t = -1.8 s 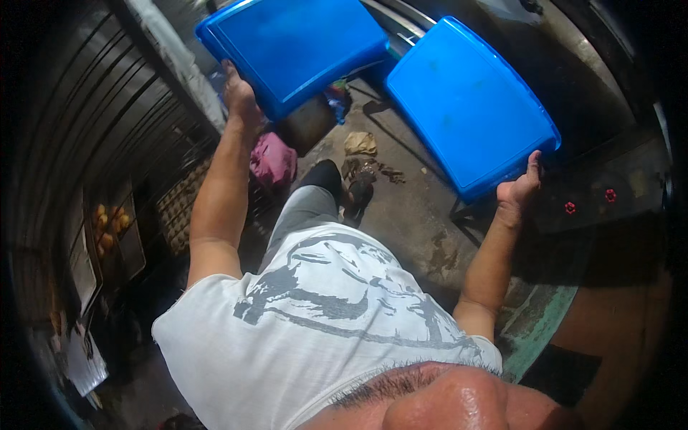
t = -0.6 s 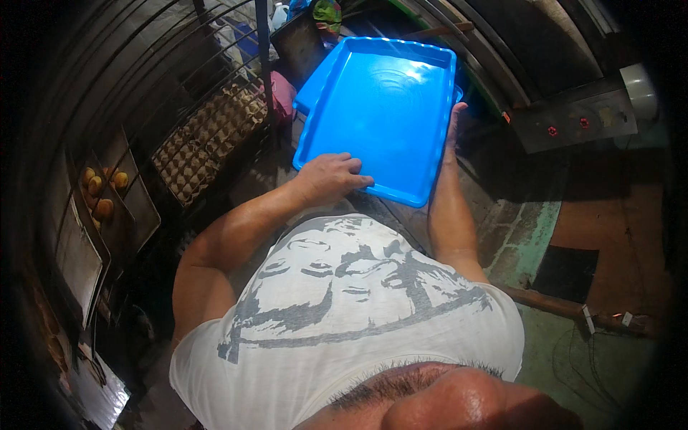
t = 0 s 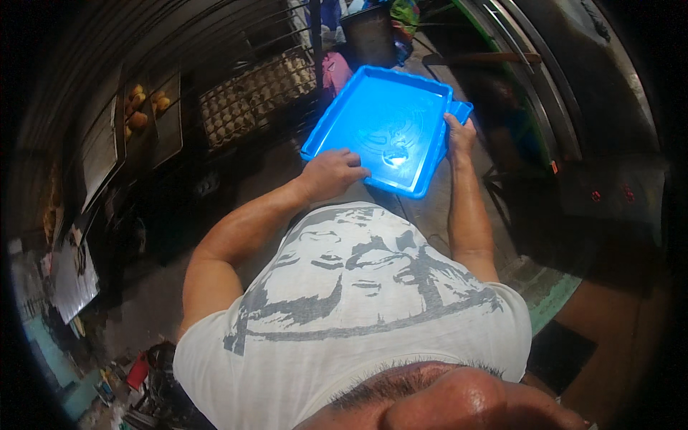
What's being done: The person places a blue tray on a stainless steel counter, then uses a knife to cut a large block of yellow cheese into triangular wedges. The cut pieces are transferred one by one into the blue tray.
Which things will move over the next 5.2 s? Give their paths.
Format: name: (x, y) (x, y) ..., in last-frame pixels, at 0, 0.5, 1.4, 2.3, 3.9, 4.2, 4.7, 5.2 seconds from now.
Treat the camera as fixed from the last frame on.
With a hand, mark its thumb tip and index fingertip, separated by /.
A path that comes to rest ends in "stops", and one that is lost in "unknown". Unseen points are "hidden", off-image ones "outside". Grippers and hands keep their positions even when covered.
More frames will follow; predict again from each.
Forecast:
blue plastic tray: (382, 129) (251, 135) (176, 131) (187, 53) (187, 53) (187, 53) hidden hidden
blue plastic tray: (456, 116) (418, 173) (412, 185) (395, 146) (165, 314) (145, 327) (124, 341) (105, 345)
left hand: (353, 179)/(369, 174) (244, 162)/(238, 158) (162, 178)/(171, 160) (264, 110)/(271, 117) (183, 353)/(185, 350) (163, 365)/(168, 361) (134, 344)/(138, 358) (109, 342)/(111, 350)
right hand: (446, 112)/(450, 111) (415, 153)/(423, 151) (412, 182)/(420, 182) (483, 158)/(461, 147) (146, 271)/(147, 269) (125, 288)/(127, 288) (110, 317)/(111, 315) (95, 324)/(94, 323)

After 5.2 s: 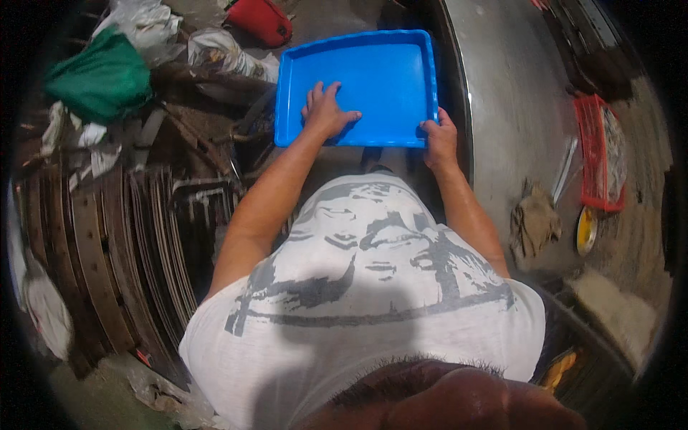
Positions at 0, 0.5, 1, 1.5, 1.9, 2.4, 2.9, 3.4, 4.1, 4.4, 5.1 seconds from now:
blue plastic tray: (358, 89) outside outside outside outside hidden hidden hidden outside outside outside
left hand: (361, 116)/(336, 84) outside outside outside outside outside outside unknown
right hand: (421, 123)/(423, 105) outside outside outside outside outside unknown

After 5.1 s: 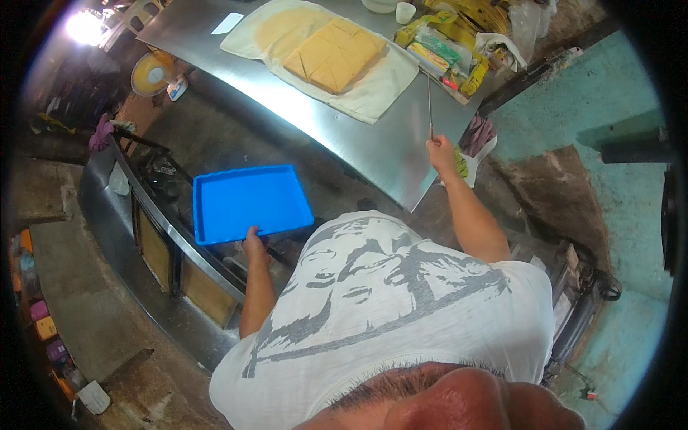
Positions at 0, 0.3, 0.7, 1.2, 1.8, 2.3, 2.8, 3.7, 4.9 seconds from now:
blue plastic tray: (252, 203) (252, 214) (231, 220) (177, 196) (139, 132) (135, 91) (137, 62) (117, 78) (203, 44)
long knife with wooden handle: (431, 110) (429, 100) (426, 95) (433, 97) stops
white plastic dough scraper: (227, 24) (227, 24) (227, 24) (227, 24) (227, 24) (228, 27) (247, 5) (241, 7) (236, 37)
left hand: (254, 225)/(256, 227) (251, 234)/(254, 235) (239, 244)/(242, 246) (189, 216)/(194, 219) (140, 159)/(142, 162) (129, 118)/(130, 120) (129, 81)/(131, 82) (111, 99)/(112, 100) (188, 55)/(195, 63)
right hand: (427, 141)/(431, 140) (434, 113)/(436, 110) (433, 112)/(438, 107) (303, 105)/(304, 93) (229, 55)/(235, 47) (228, 33)/(244, 14) (247, 0)/outside (230, 19)/(235, 17) (235, 36)/(243, 33)

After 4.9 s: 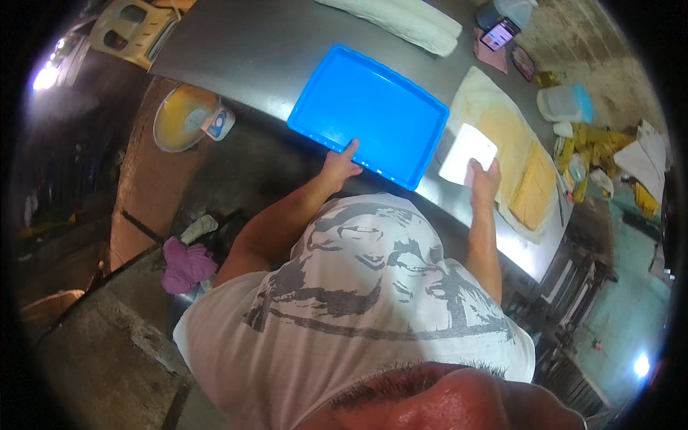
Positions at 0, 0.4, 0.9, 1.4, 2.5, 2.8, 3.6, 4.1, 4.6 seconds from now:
blue plastic tray: (369, 116) (380, 121) (380, 121) (383, 119) (375, 111) (392, 117) (398, 115) stops
long knife with wooden handle: (560, 206) (560, 206) (560, 206) (560, 206) (560, 206) (560, 206) (550, 195) (547, 212) (521, 238)
white plastic dough scraper: (468, 155) (427, 110) (433, 16) stops
left hand: (355, 140)/(357, 147) (343, 159)/(340, 169) (294, 160)/(296, 160) (310, 104)/(302, 94) (303, 116)/(289, 101) (381, 136)/(371, 116) (399, 189)/(393, 173) (421, 176)/(418, 162) (478, 181)/(483, 173)
right hand: (473, 160)/(478, 153) (437, 117)/(437, 111) (418, 63)/(423, 61) (425, 171)/(434, 162) (491, 195)/(492, 192) (532, 218)/(533, 216) (551, 213)/(555, 210) (544, 227)/(544, 228) (507, 255)/(506, 256)

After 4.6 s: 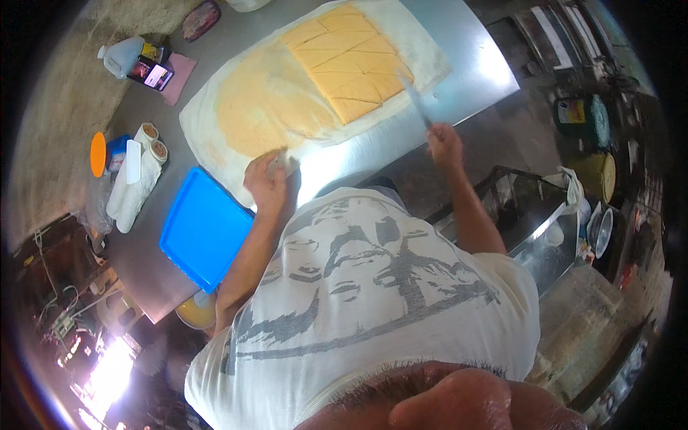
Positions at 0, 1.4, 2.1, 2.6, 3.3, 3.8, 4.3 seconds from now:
long knife with wooden handle: (417, 103) (397, 136) (384, 142) (382, 136) (395, 131) stops
yellow triangular wedge: (350, 111) (353, 108) (339, 114) (320, 123) (248, 173) stops
yellow triangular wedge: (359, 95) (359, 95) (359, 95) (359, 95) (359, 95) (359, 95) (373, 93)
left hand: (282, 167)/(277, 155) (358, 137)/(358, 112) (345, 125)/(337, 110) (328, 130)/(318, 118) (255, 182)/(242, 175) (268, 174)/(243, 159) (363, 109)/(365, 82)
right hand: (431, 132)/(434, 132) (410, 162)/(413, 159) (406, 166)/(410, 160) (407, 162)/(411, 156) (412, 163)/(415, 160) (402, 157)/(405, 155) (403, 154)/(406, 152)

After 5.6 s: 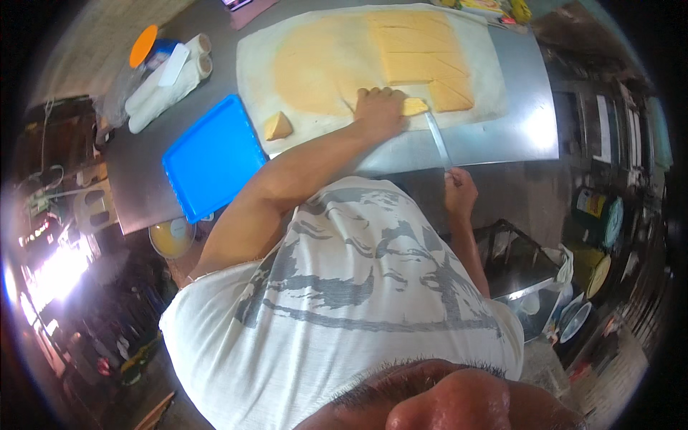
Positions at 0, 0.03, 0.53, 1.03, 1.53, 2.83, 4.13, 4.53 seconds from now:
long knife with wooden handle: (440, 143) (439, 144) (432, 135) (432, 130) (408, 124) (333, 102) (264, 125) (267, 149)
yellow triangular wedge: (412, 106) (413, 105) (394, 112) (380, 110) (376, 112) (184, 170) (174, 166) (175, 165)
left hand: (397, 119)/(396, 99) (401, 119)/(400, 98) (403, 113)/(390, 108) (383, 103)/(375, 106) (382, 102)/(372, 108) (183, 165)/(181, 171) (180, 177)/(162, 166) (177, 173)/(171, 164)
right hand: (448, 174)/(452, 171) (448, 173)/(452, 171) (450, 166)/(453, 161) (443, 163)/(445, 158) (423, 160)/(425, 156) (354, 136)/(359, 130) (292, 156)/(293, 148) (292, 171)/(294, 165)

